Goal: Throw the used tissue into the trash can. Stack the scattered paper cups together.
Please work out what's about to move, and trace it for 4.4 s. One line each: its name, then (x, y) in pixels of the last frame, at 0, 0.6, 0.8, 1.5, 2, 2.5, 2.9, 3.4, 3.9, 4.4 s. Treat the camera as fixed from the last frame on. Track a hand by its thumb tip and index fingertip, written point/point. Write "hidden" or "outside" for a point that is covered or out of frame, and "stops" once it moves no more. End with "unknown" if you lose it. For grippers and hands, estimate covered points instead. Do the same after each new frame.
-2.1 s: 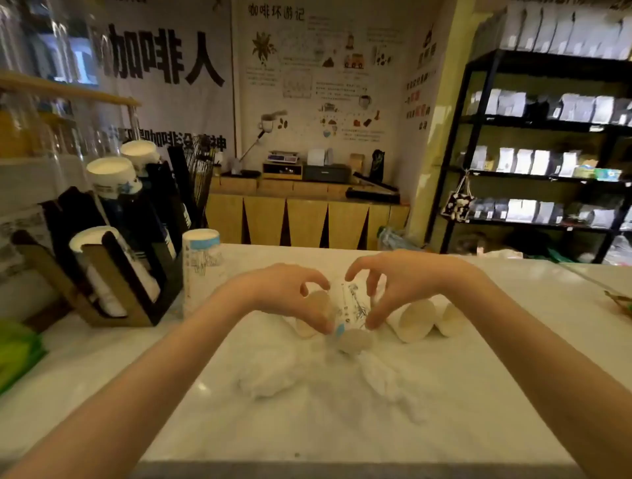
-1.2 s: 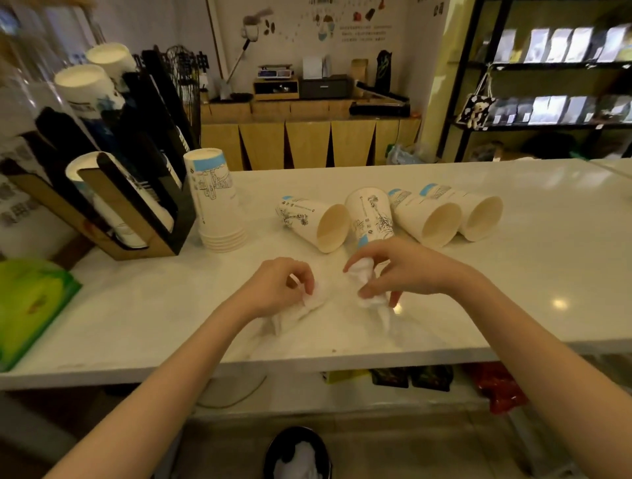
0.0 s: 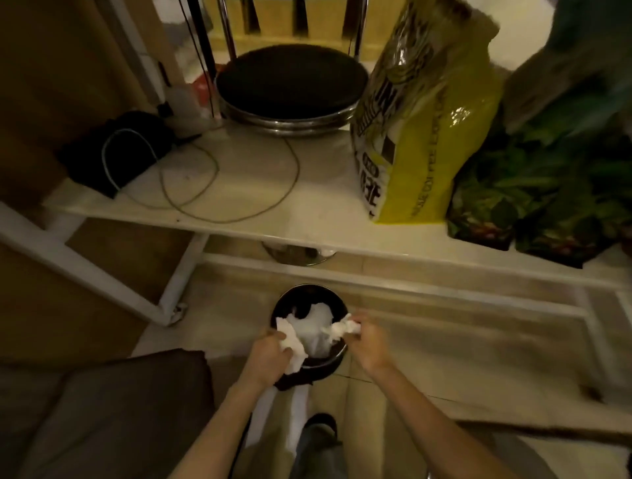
crumpled white tissue: (291, 345) (302, 329) (306, 353) (306, 353) hidden hidden hidden hidden hidden hidden
twisted white tissue: (343, 329) (322, 341) (322, 341) (322, 341) hidden hidden hidden hidden hidden hidden
left hand: (287, 348)/(282, 338) (307, 337)/(296, 308) (319, 330)/(307, 294) unknown
right hand: (347, 336)/(347, 324) (337, 330)/(343, 299) (357, 328)/(362, 286) unknown

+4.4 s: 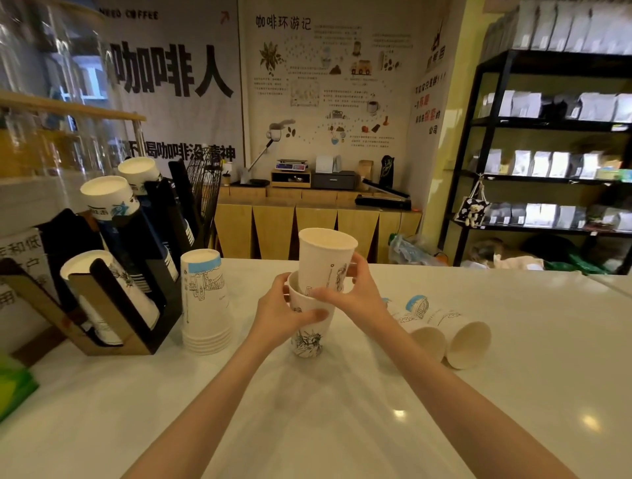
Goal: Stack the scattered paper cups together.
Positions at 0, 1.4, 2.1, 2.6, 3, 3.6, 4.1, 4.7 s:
white printed paper cup: (310, 321) (317, 315) (317, 315) (317, 315) (317, 315) (310, 320) (310, 320) (309, 308)
white printed paper cup: (325, 263) (315, 282) (315, 282) (315, 282) hidden hidden hidden hidden
white printed paper cup: (417, 336) (412, 339) (417, 274) (314, 217) (305, 264) hidden hidden hidden
white printed paper cup: (454, 334) (451, 331) (453, 301) (390, 219) (355, 206) (310, 260) hidden hidden
left hand: (327, 312)/(296, 274) (414, 369)/(427, 310) (431, 299)/(410, 242) (326, 210)/(294, 179) (321, 273)/(287, 233) (322, 290)/(286, 249) (321, 304)/(288, 247) (305, 289)/(300, 257)
right hand: (312, 291)/(342, 250) (449, 328)/(488, 307) (451, 284)/(480, 282) (428, 224)/(410, 230) (385, 174)/(384, 177) (290, 256)/(304, 233) (323, 271)/(331, 255) (295, 339)/(309, 302)

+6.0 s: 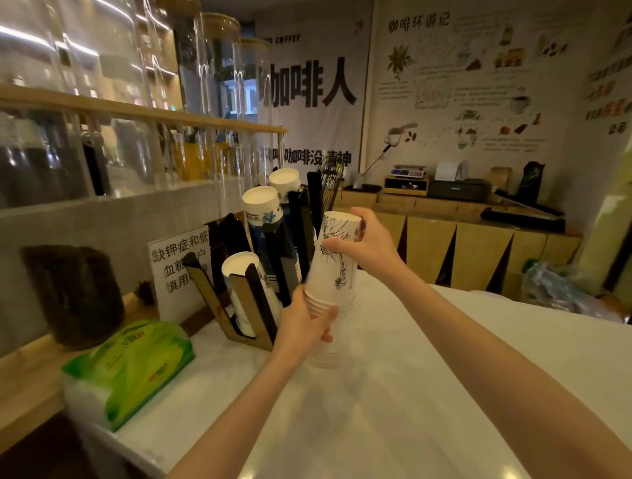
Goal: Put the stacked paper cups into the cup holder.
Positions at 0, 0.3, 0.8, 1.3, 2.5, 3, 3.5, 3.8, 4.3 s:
white printed paper cup: (334, 259) (327, 287) (328, 291) (327, 292) (220, 150) (212, 188) (215, 236) (219, 253) (219, 244)
stack of white and blue paper cups: (326, 346) (326, 346) (326, 346) (325, 353) (230, 246) (226, 264) (228, 304) (225, 312) (224, 316)
left hand: (337, 307)/(313, 282) (334, 329)/(310, 311) (334, 335)/(300, 308) (333, 354)/(305, 308) (238, 225)/(213, 185) (237, 255)/(216, 211) (233, 289)/(227, 244) (232, 278)/(218, 223) (249, 244)/(223, 195)
right hand: (324, 240)/(351, 206) (311, 274)/(335, 237) (324, 303)/(346, 277) (329, 324)/(330, 310) (234, 196)/(251, 193) (224, 227)/(253, 211) (241, 249)/(253, 251) (250, 248)/(256, 251) (271, 247)/(272, 260)

